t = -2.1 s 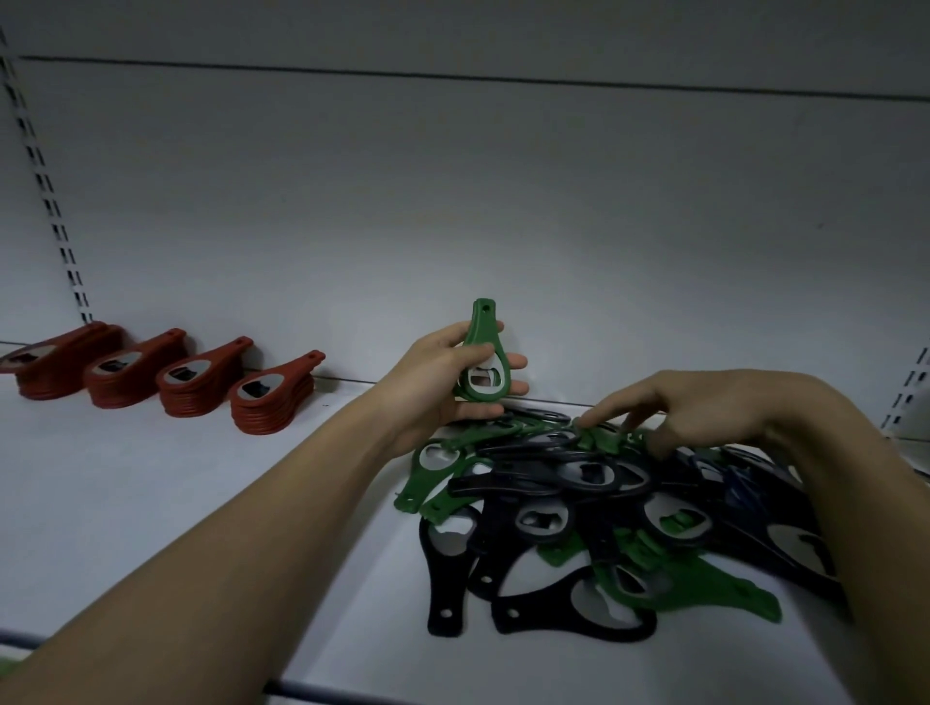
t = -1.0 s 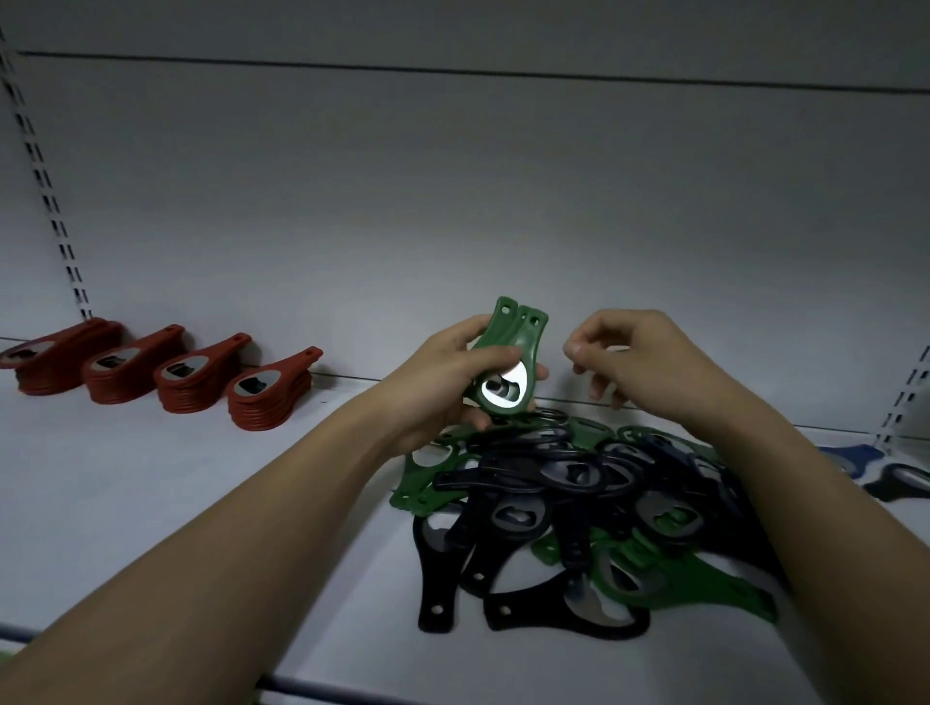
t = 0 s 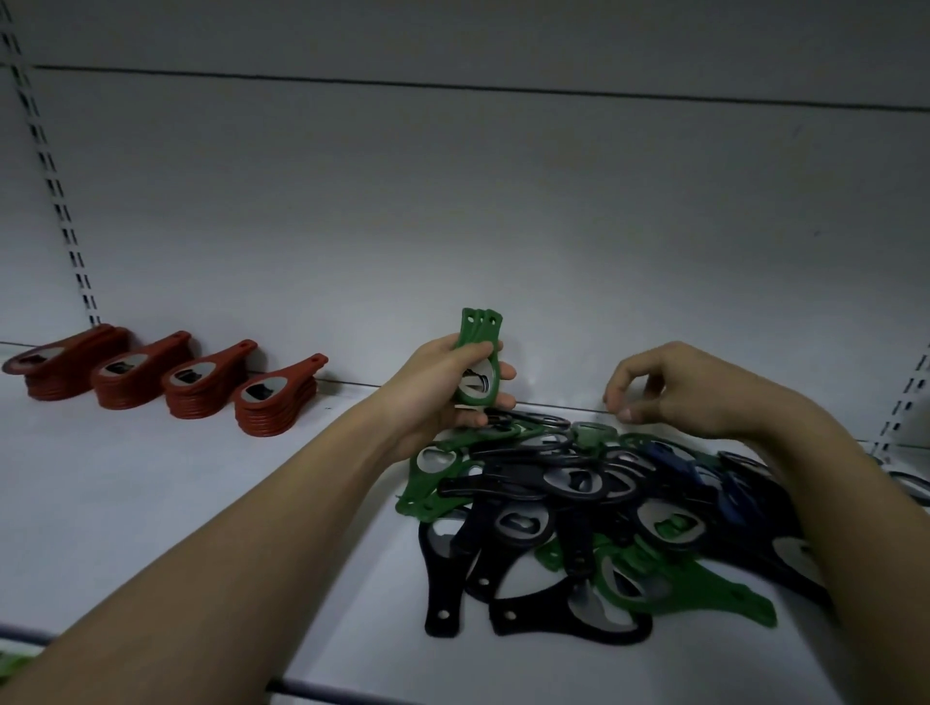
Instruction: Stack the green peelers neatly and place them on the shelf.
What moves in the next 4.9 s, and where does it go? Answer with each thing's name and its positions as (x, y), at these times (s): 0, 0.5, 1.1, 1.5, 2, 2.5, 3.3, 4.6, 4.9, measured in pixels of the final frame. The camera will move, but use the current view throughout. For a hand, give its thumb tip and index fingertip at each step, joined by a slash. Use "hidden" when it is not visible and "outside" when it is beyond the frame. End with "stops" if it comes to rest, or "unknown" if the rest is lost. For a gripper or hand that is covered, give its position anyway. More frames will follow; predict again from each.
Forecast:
stack of green bottle openers: (478, 359) (482, 367) (510, 368) (455, 319) (428, 324) (444, 340) (496, 357) (462, 344) (462, 346)
green bottle opener: (596, 435) (592, 437) (534, 359) (467, 323) hidden hidden hidden hidden hidden
left hand: (489, 343)/(504, 348) (498, 349)/(510, 355) (519, 331)/(551, 350) (469, 322)/(477, 300) (434, 314)/(457, 322) (448, 327)/(468, 332) (513, 354)/(521, 346) (459, 319)/(488, 330) (452, 318)/(485, 329)
right hand: (617, 417)/(610, 416) (599, 444)/(571, 437) (564, 327)/(551, 321) (542, 335)/(550, 343) (454, 434)/(425, 413) (510, 424)/(502, 420) (556, 331)/(544, 316) (495, 468)/(472, 452) (509, 451)/(492, 439)

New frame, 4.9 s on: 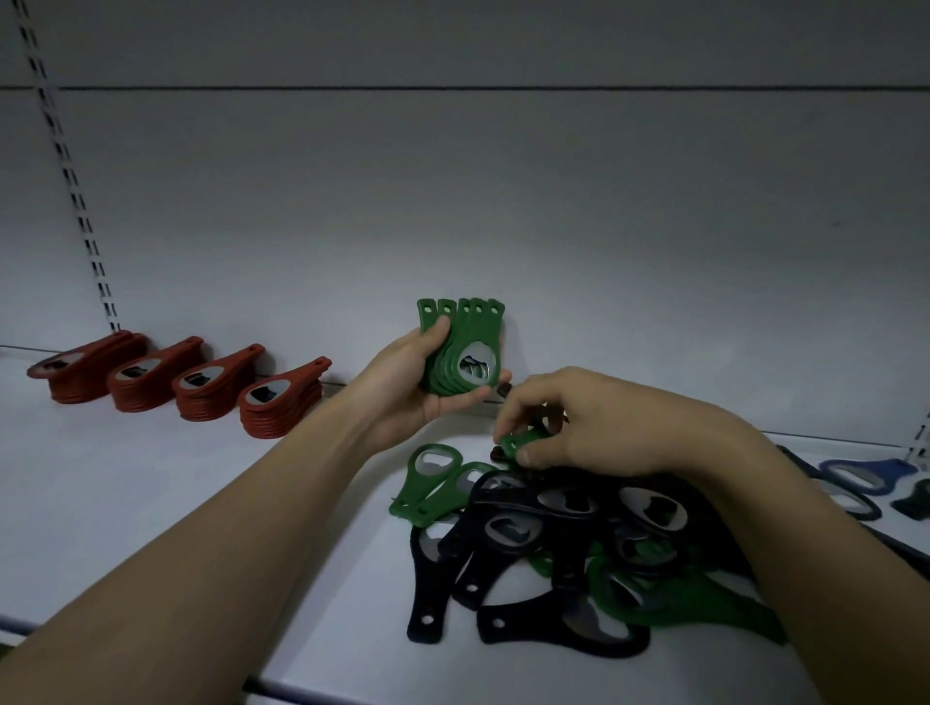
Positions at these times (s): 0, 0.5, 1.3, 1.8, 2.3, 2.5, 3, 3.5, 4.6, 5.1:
stack of green bottle openers: (462, 347) (472, 340) (444, 326) (447, 339) (504, 371) (512, 373) (526, 367) (528, 363) (38, 418) (36, 409)
green bottle opener: (520, 442) (558, 388) hidden hidden hidden hidden hidden hidden hidden hidden
green bottle opener: (450, 494) (450, 494) (450, 494) (457, 447) (537, 369) (528, 378) hidden hidden hidden hidden
left hand: (450, 319)/(485, 330) (491, 350)/(492, 331) (453, 338)/(455, 309) (469, 343)/(472, 333) (523, 346)/(545, 354) (540, 373)/(555, 364) (538, 411)/(546, 385) (527, 416)/(531, 379) (4, 444)/outside (101, 361)/(86, 333)
right hand: (506, 454)/(488, 442) (566, 334)/(560, 323) (432, 469)/(414, 465) (432, 444)/(433, 430) (555, 321)/(552, 307) (540, 326)/(537, 310) (520, 332)/(521, 304) (488, 323)/(478, 304) (22, 467)/(54, 447) (49, 443)/(47, 455)

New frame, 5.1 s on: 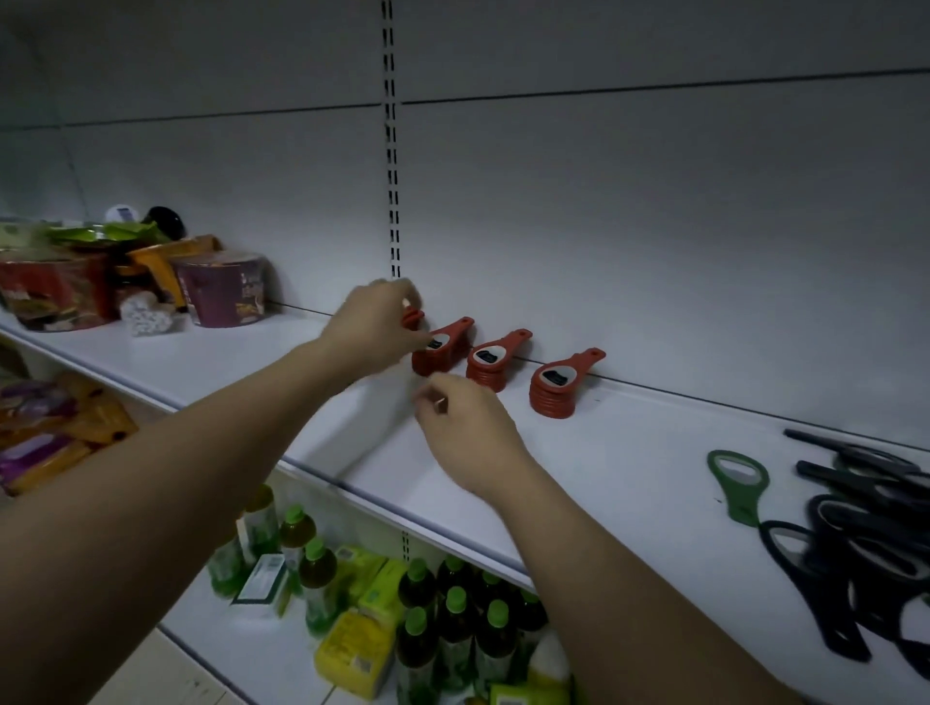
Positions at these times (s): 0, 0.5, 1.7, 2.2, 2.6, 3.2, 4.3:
stack of green bottle openers: (740, 483) (740, 483) (717, 472) (905, 292) outside outside (907, 384)
left hand: (434, 335)/(418, 309) (584, 387)/(578, 353) (770, 503)/(763, 463) (906, 294)/(898, 287) outside outside outside
right hand: (420, 398)/(411, 406) (657, 373)/(640, 393) outside/(907, 404) outside outside outside outside

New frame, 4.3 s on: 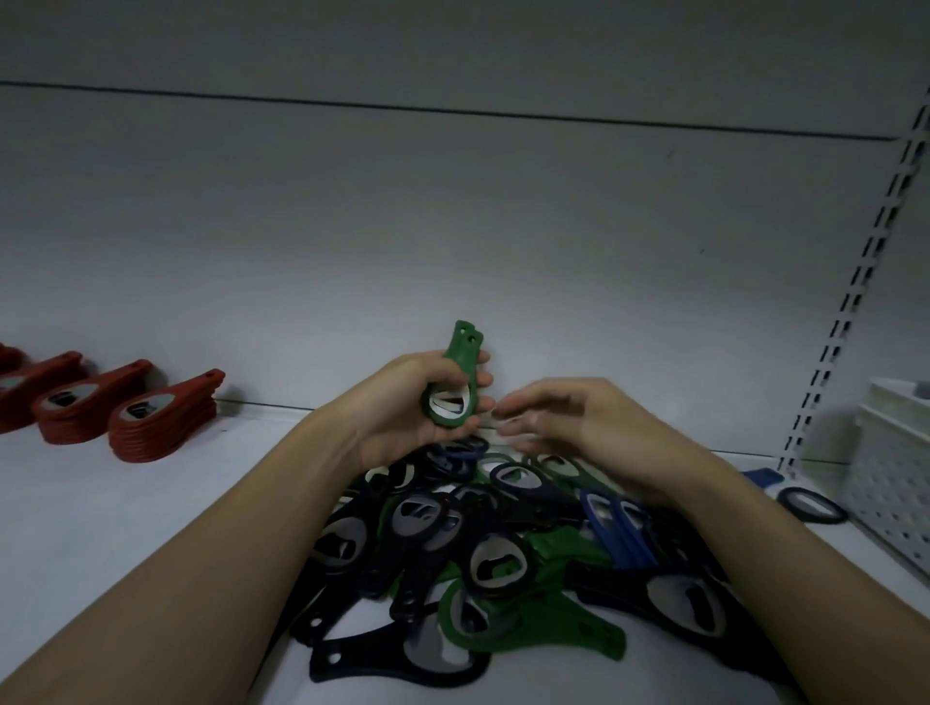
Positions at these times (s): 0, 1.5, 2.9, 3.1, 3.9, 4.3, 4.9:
stack of green bottle openers: (456, 376) (482, 384) (472, 369) (508, 399) (410, 391) (419, 371) (432, 382)
green bottle opener: hidden (550, 473) (505, 371) (516, 407) hidden hidden hidden
left hand: (467, 390)/(496, 362) (494, 396)/(508, 372) (494, 386)/(503, 360) (521, 415)/(541, 393) (409, 408)/(415, 410) (443, 375)/(445, 378) (454, 379)/(459, 385)
right hand: (524, 423)/(498, 414) (558, 443)/(563, 439) (561, 372)/(554, 367) (556, 371)/(548, 368) (553, 451)/(547, 457) (486, 468)/(530, 475) (505, 475)/(539, 483)

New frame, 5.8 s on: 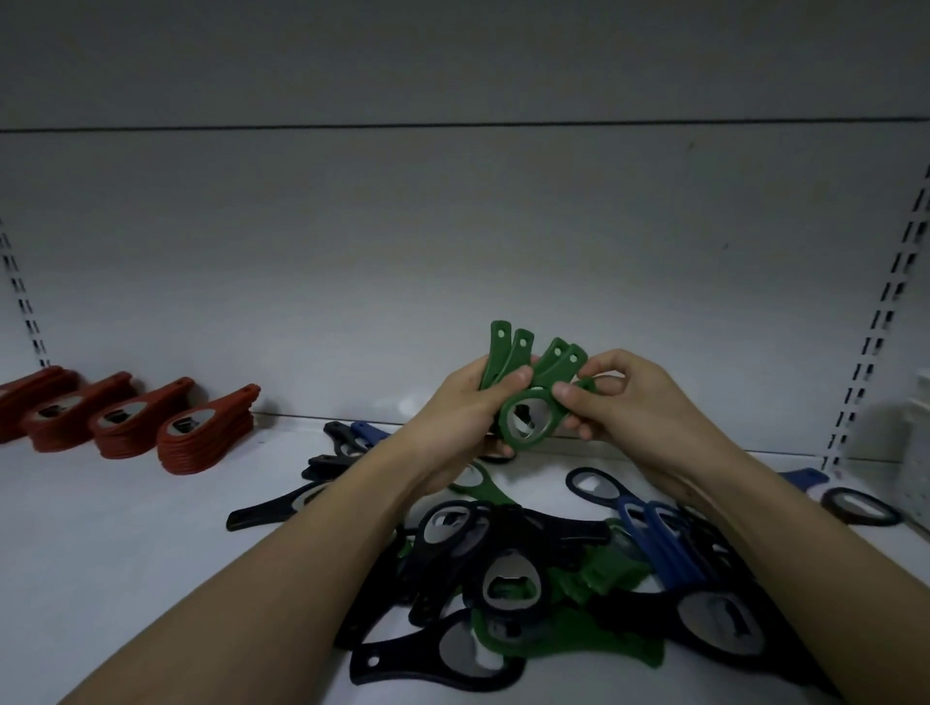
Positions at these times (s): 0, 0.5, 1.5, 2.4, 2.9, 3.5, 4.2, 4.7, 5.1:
stack of green bottle openers: (523, 378) (517, 384) (448, 362) (454, 364) (481, 385) (470, 379) (540, 398) (578, 401) (588, 389)
green bottle opener: (481, 484) (481, 484) (500, 461) (467, 369) hidden hidden hidden hidden hidden
green bottle opener: hidden hidden hidden hidden (612, 553) (599, 488) hidden hidden hidden
black bottle opener: (510, 573) (510, 573) (510, 573) (475, 624) hidden hidden hidden hidden hidden
left hand: (528, 366)/(544, 367) (540, 413)/(543, 373) (461, 379)/(475, 353) (476, 359)/(470, 338) (501, 426)/(519, 393) (514, 376)/(507, 370) (567, 472)/(570, 451) (586, 442)/(585, 429) (574, 423)/(587, 389)
right hand: (554, 391)/(570, 375) (563, 376)/(570, 358) (541, 435)/(526, 428) (487, 637)/(448, 562) (546, 471)/(539, 450) (578, 457)/(580, 458) (506, 392)/(521, 331) (549, 350)/(544, 309) (585, 336)/(578, 320)

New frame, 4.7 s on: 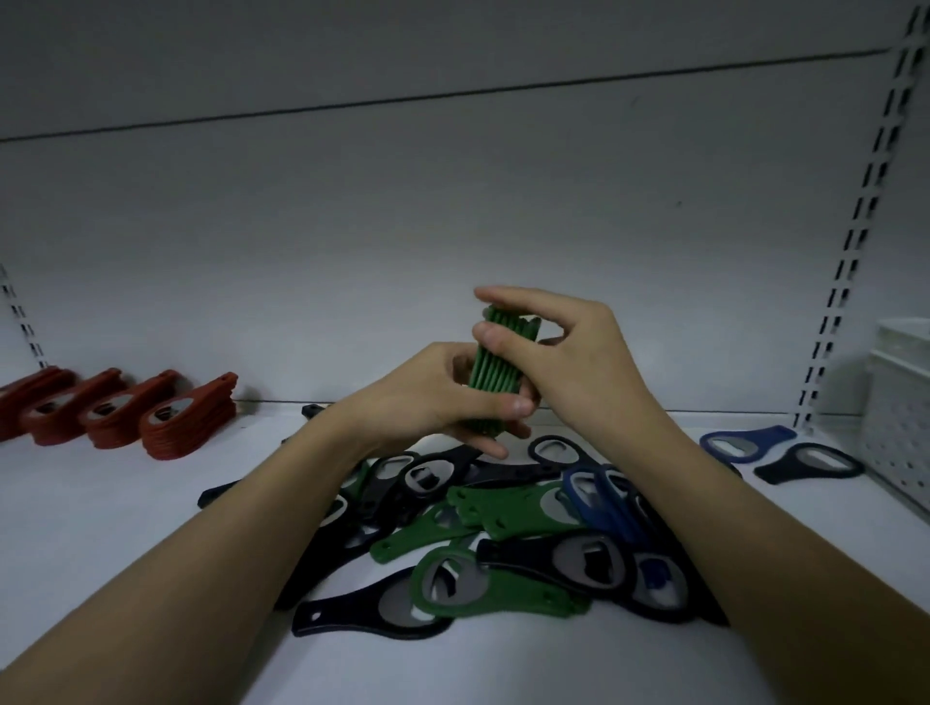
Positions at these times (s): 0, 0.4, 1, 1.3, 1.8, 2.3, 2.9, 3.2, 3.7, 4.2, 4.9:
stack of green bottle openers: (500, 366) (522, 352) (316, 395) (85, 433) (72, 443) (59, 451) (15, 451) stops
green bottle opener: (355, 490) (355, 490) (355, 490) (355, 490) (355, 490) (355, 490) (355, 490) (355, 490) (311, 482) (410, 359) (457, 373)
left hand: (530, 408)/(530, 397) (517, 390)/(536, 357) (202, 475)/(241, 429) outside outside (17, 412)/outside (359, 474)/(369, 421) (313, 470)/(342, 422) (320, 424)/(334, 408) (411, 387)/(417, 381) (478, 380)/(484, 358)
right hand: (486, 320)/(480, 280) (522, 305)/(516, 289) (166, 388)/(141, 349) (24, 392)/(36, 427) (28, 492)/(55, 489) (30, 498)/(56, 492) (391, 428)/(396, 443) (313, 474)/(368, 471) (281, 484)/(318, 469) (404, 350)/(397, 323) (479, 519)/(467, 495)

